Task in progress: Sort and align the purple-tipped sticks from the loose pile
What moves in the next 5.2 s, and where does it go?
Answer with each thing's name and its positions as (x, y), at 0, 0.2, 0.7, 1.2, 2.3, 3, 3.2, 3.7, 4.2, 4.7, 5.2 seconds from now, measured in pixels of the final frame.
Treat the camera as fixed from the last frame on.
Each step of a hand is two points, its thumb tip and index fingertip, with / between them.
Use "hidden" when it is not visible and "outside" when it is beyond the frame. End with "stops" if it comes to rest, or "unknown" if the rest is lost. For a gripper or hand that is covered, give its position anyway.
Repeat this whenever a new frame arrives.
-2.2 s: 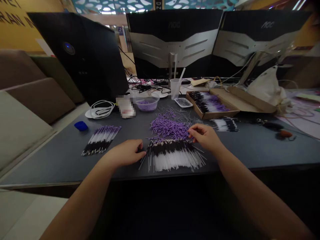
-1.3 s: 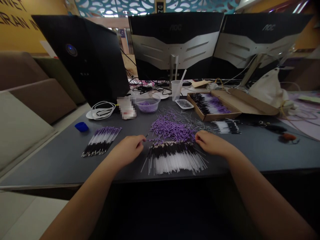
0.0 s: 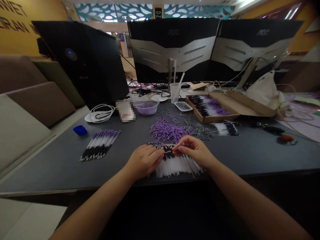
small metal spring: hidden hidden hidden hidden hidden hidden hidden hidden (204, 120) (204, 120) (195, 135)
right hand: (178, 148)/(179, 146) (178, 150)/(178, 148) (178, 152)/(178, 151) (177, 152)/(176, 151) (177, 153)/(173, 150) (206, 133)/(202, 130) (206, 133)/(203, 132) (203, 132)/(200, 130) (207, 127)/(204, 126) (205, 128)/(202, 125) (197, 131)/(193, 131)

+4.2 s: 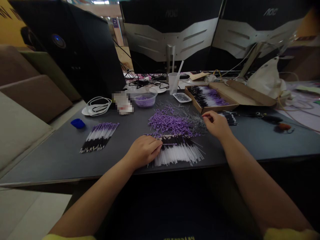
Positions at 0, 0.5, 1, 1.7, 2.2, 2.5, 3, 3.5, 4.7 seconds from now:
clear pen refill with black ink: (163, 145) (163, 144) (163, 143) (163, 138) (164, 139) (164, 139) (165, 140) (167, 141) (166, 138)
short purple plastic stick: (171, 145) (171, 144) (169, 146) (168, 137) (170, 137) (170, 137) (171, 138) (171, 139) (156, 138)
small metal spring: (202, 111) (202, 111) (193, 125) (176, 135) (175, 136) (175, 136) (174, 137) hidden hidden
left hand: (160, 146)/(162, 145) (160, 146)/(161, 145) (158, 146)/(163, 142) (157, 145)/(165, 135) (157, 146)/(164, 140) (158, 147)/(164, 140) (157, 146)/(164, 140) (161, 149)/(167, 142) (155, 139)/(156, 139)
right hand: (205, 118)/(202, 117) (203, 119)/(200, 116) (195, 121)/(190, 122) (181, 132)/(179, 130) (181, 133)/(181, 133) (180, 134)/(181, 134) (180, 135)/(180, 135) (172, 144)/(171, 137) (177, 139)/(176, 142)

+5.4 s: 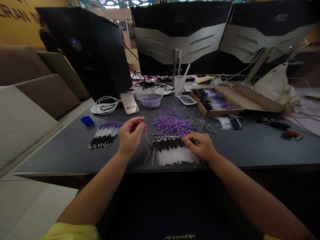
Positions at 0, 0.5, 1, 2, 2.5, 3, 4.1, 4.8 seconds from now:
clear pen refill with black ink: (148, 155) (148, 155) (148, 155) (151, 149) (152, 154) (152, 148) (169, 144) (168, 149)
short purple plastic stick: hidden hidden hidden hidden hidden (194, 127) (178, 138) (175, 146)
left hand: (142, 122)/(142, 118) (107, 115)/(110, 111) unknown
right hand: (183, 140)/(185, 145) (184, 138)/(185, 144) (183, 140)/(186, 146) (196, 133)/(195, 133) (196, 135)/(196, 137) (196, 129)/(193, 127) (185, 135)/(185, 134) (183, 141)/(183, 140)

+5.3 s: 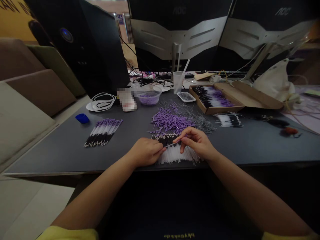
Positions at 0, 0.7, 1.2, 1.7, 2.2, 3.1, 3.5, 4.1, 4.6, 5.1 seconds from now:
clear pen refill with black ink: (166, 147) (167, 142) (167, 143) (167, 143) (163, 138) (162, 137) (164, 139) (165, 141) (169, 135) (168, 137)
short purple plastic stick: (173, 144) (172, 141) (173, 142) (172, 142) (172, 138) (170, 138) (172, 142) (172, 146) (176, 134) (174, 136)
small metal spring: hidden hidden hidden hidden hidden hidden (204, 121) (204, 122) (181, 132) (179, 134)
left hand: (165, 149)/(157, 153) (161, 144)/(166, 140) (163, 146)/(165, 143) (162, 145)/(165, 143) (161, 139)/(163, 138) (159, 139)/(161, 136) (161, 141)/(163, 138) (161, 142)/(165, 140) (160, 144)/(169, 137) (161, 144)/(168, 138)
right hand: (182, 139)/(182, 138) (178, 141)/(175, 140) (177, 142)/(175, 142) (176, 143)/(173, 143) (210, 129)/(207, 128) (208, 125)/(205, 124) (207, 122)/(204, 122) (206, 120)/(203, 120) (187, 126)/(190, 126) (186, 133)/(184, 133)

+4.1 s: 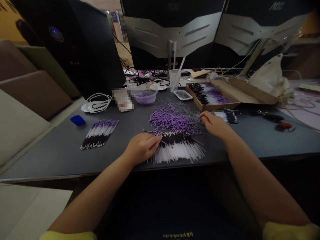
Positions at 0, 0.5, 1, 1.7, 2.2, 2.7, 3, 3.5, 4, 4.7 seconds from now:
clear pen refill with black ink: (162, 141) (166, 135) (165, 136) (165, 137) (166, 137) (170, 133) (149, 144) (114, 128) hidden hidden
short purple plastic stick: (169, 145) (172, 133) (171, 135) (171, 135) (173, 136) (157, 133) (148, 130) (114, 112) hidden hidden
small metal spring: (201, 119) (178, 130) (176, 133) (175, 134) hidden hidden hidden hidden hidden hidden
left hand: (158, 142)/(162, 139) (157, 143)/(166, 136) (158, 143)/(165, 138) (159, 144)/(165, 138) (159, 145)/(166, 139) (153, 136)/(155, 134) (144, 130)/(141, 126) (114, 111)/(115, 107) (103, 122)/(102, 118) (102, 130)/(102, 127)
right hand: (203, 118)/(199, 118) (183, 124)/(187, 125) (182, 132)/(180, 132) (179, 136)/(176, 134) (177, 140)/(175, 137) (183, 132)/(184, 134) (177, 143)/(180, 146) stops

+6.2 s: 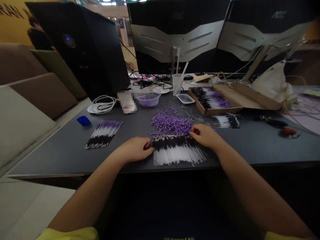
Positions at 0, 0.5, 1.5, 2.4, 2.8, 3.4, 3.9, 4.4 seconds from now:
clear pen refill with black ink: (153, 153) (150, 156) (151, 154) (151, 151) (152, 146) (155, 141) (164, 136) (167, 139)
short purple plastic stick: hidden hidden hidden hidden (193, 127) (189, 125) (177, 131) (173, 135)
left hand: (153, 149)/(145, 150) (149, 150)/(146, 150) (145, 144)/(143, 147) (145, 138)/(149, 139) (149, 138)/(152, 138) (155, 138)/(155, 137) (161, 138)/(160, 141) (164, 143)/(167, 141)
right hand: (191, 133)/(192, 135) (192, 133)/(193, 135) (193, 134)/(194, 136) (195, 130)/(196, 131) (197, 128)/(192, 128) (191, 126)/(188, 126) (180, 130)/(180, 129) (181, 131)/(178, 131)

